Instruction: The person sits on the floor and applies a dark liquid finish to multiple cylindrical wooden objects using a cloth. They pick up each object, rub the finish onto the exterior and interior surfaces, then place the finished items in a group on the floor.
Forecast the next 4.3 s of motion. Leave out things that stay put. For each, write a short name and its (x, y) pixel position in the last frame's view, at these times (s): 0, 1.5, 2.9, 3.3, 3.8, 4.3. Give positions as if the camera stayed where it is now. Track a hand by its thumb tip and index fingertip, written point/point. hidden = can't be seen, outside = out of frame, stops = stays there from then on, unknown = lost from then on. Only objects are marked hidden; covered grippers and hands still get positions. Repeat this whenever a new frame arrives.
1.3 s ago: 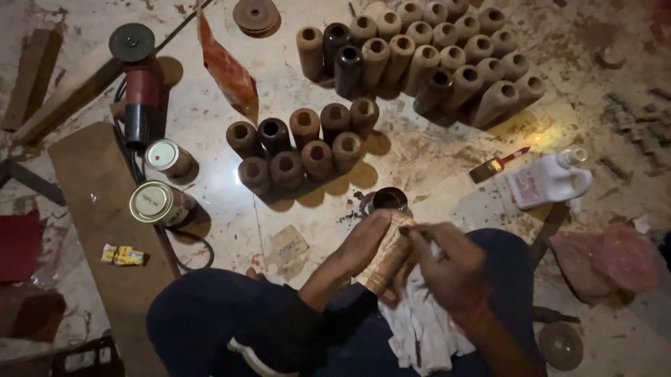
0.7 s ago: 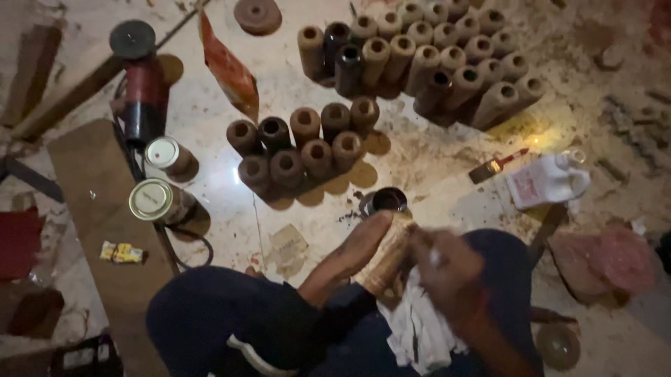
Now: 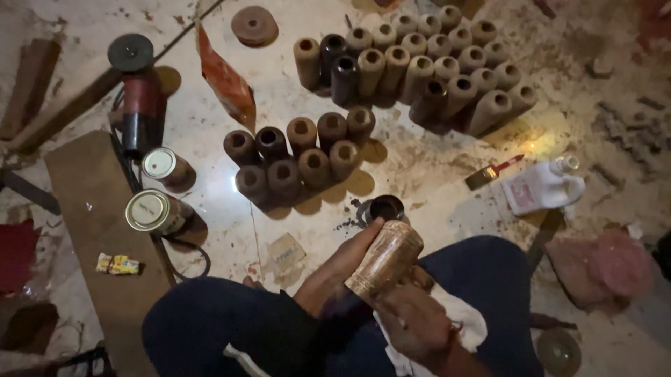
hollow wooden cylinder with grooved rings: (385, 260) (349, 225) (375, 243) (371, 248) (375, 242) (374, 247)
small thin applicator brush: (390, 312) (432, 214) hidden (411, 244) (415, 237) (419, 231)
left hand: (378, 220)/(405, 234) (339, 192)/(365, 199) (370, 209)/(390, 205) (377, 215)/(394, 219) (365, 210)/(389, 212) (374, 215)/(394, 220)
right hand: (381, 300)/(389, 294) (427, 218)/(423, 210) (373, 266)/(375, 254) (383, 254)/(382, 240) (371, 270)/(368, 264) (394, 246)/(394, 241)

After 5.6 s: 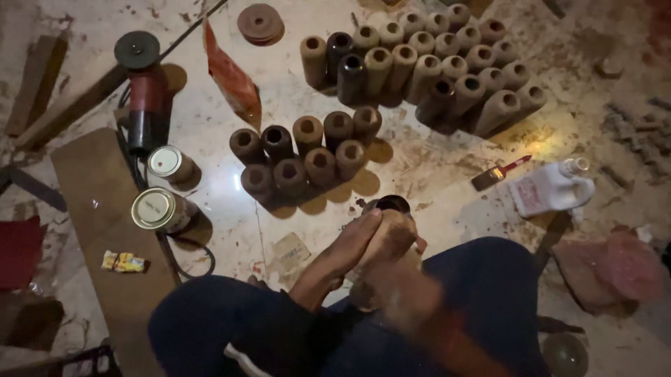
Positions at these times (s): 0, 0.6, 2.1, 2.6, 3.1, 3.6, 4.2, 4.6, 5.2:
hollow wooden cylinder with grooved rings: (386, 244) (381, 246) (381, 245) (377, 248) (365, 242) (361, 239) (348, 224) (346, 218) (357, 223)
stained white cloth: (365, 295) (365, 295) (365, 295) (365, 295) (450, 288) (653, 322) (500, 281) stops
left hand: (375, 210)/(399, 222) (369, 206)/(397, 222) (370, 203)/(406, 220) (370, 212)/(388, 217) (354, 203)/(376, 213) (351, 201)/(373, 214) (328, 193)/(348, 193) (322, 188)/(343, 187) (336, 191)/(363, 195)
right hand: (394, 267)/(384, 265) (385, 274)/(383, 267) (394, 263)/(397, 259) (394, 254)/(389, 244) (531, 244)/(508, 230) outside (404, 211)/(403, 197) (399, 215)/(392, 214) (404, 211)/(403, 202)

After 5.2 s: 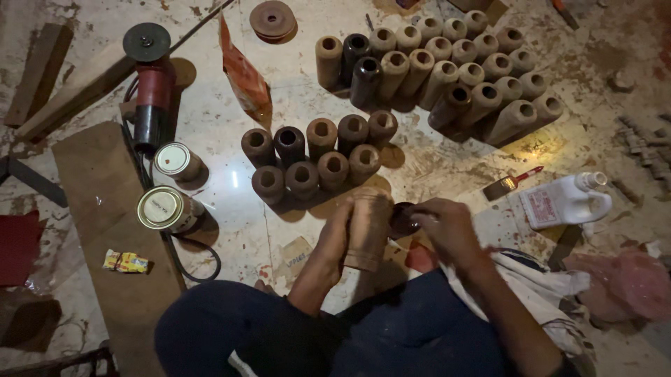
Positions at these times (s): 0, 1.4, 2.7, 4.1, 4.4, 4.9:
hollow wooden cylinder with grooved rings: (367, 229) (394, 259) (394, 260) (394, 260) (381, 245) (367, 230)
small thin applicator brush: (417, 217) (407, 304) (390, 321) (428, 295) (442, 226) (434, 220)
left hand: (347, 196)/(373, 201) (391, 227)/(412, 234) (391, 218)/(417, 231) (388, 219)/(415, 232) (367, 206)/(392, 218) (350, 198)/(370, 202)
right hand: (413, 218)/(413, 209) (397, 277)/(400, 277) (386, 296)/(392, 292) (414, 270)/(420, 265) (433, 224)/(434, 219) (400, 222)/(400, 223)

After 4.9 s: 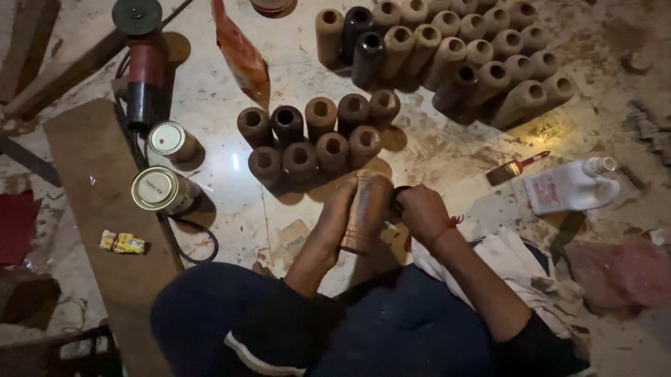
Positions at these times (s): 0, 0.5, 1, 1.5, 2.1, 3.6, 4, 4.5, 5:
hollow wooden cylinder with grooved rings: (366, 214) (365, 214) (382, 229) (384, 237) (391, 224) (393, 232) (398, 239) (401, 225) (399, 234)
small thin applicator brush: (434, 204) (426, 199) (392, 284) (431, 228) (388, 283) (419, 264) (448, 231) (443, 250) (440, 252)
left hand: (349, 181)/(370, 186) (349, 182)/(372, 188) (373, 194)/(394, 198) (388, 203)/(402, 199) (385, 196)/(397, 189) (380, 194)/(404, 190) (393, 215)/(405, 184) (410, 258)/(401, 192) (404, 265)/(405, 204)
right hand: (400, 206)/(399, 207) (417, 198)/(419, 191) (383, 277)/(388, 262) (403, 239)/(408, 235) (373, 278)/(377, 275) (401, 257)/(399, 251) (445, 215)/(446, 212) (427, 226)/(430, 221) (433, 233)/(434, 225)

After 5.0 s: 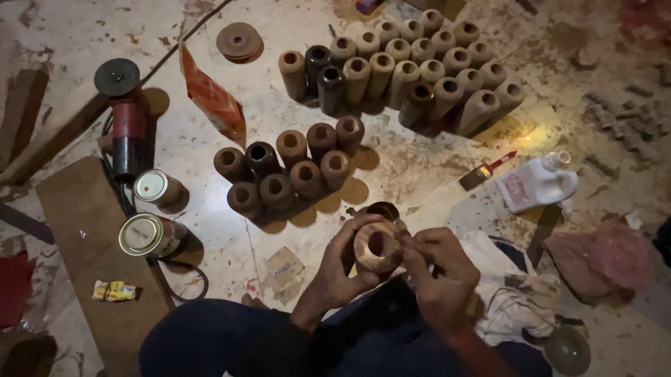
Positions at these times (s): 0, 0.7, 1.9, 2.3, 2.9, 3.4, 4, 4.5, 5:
hollow wooden cylinder with grooved rings: (377, 249) (377, 244) (345, 224) (351, 219) (366, 235) (369, 238) stops
small thin applicator brush: (419, 262) (418, 271) hidden (401, 209) (402, 261) (411, 241) (392, 276) (416, 255) (403, 254)
left hand: (384, 278)/(381, 219) (373, 272)/(375, 209) (347, 228)/(335, 186) (372, 238)/(346, 185) (383, 266)/(363, 201) (380, 258)/(365, 204) (392, 263)/(365, 208) (401, 263)/(366, 210) (381, 255)/(371, 212)
right hand: (410, 243)/(410, 236) (404, 247)/(406, 249) (386, 222)/(384, 222) (396, 212)/(393, 204) (387, 247)/(391, 237) (394, 245)/(394, 232) (382, 261)/(388, 253) (399, 247)/(404, 242) (387, 243)/(389, 234)

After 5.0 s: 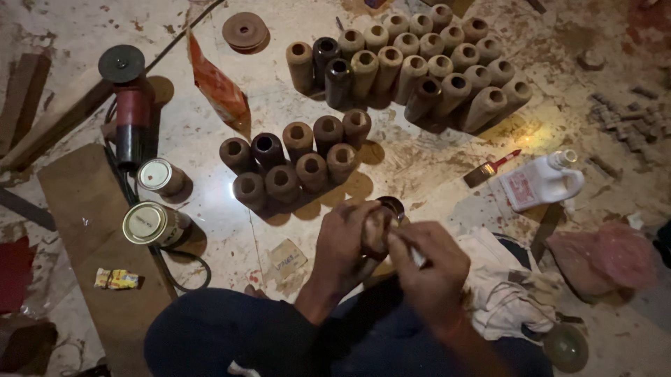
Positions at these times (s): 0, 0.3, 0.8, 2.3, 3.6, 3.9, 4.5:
hollow wooden cylinder with grooved rings: (375, 234) (379, 234) (381, 233) (380, 245) (357, 242) (343, 231) (330, 220)
small thin applicator brush: (409, 248) (401, 270) (398, 270) (423, 275) (405, 236) (361, 259) (354, 257)
left hand: (386, 249)/(377, 205) (384, 249)/(377, 204) (387, 254)/(378, 204) (404, 271)/(362, 186) (374, 264)/(361, 197) (359, 245)/(342, 186) (342, 227)/(323, 176)
right hand: (393, 237)/(395, 228) (386, 256)/(390, 245) (383, 255)/(386, 245) (407, 259)/(412, 252) (397, 231)/(392, 229) (347, 249)/(349, 247) (344, 261)/(347, 252)

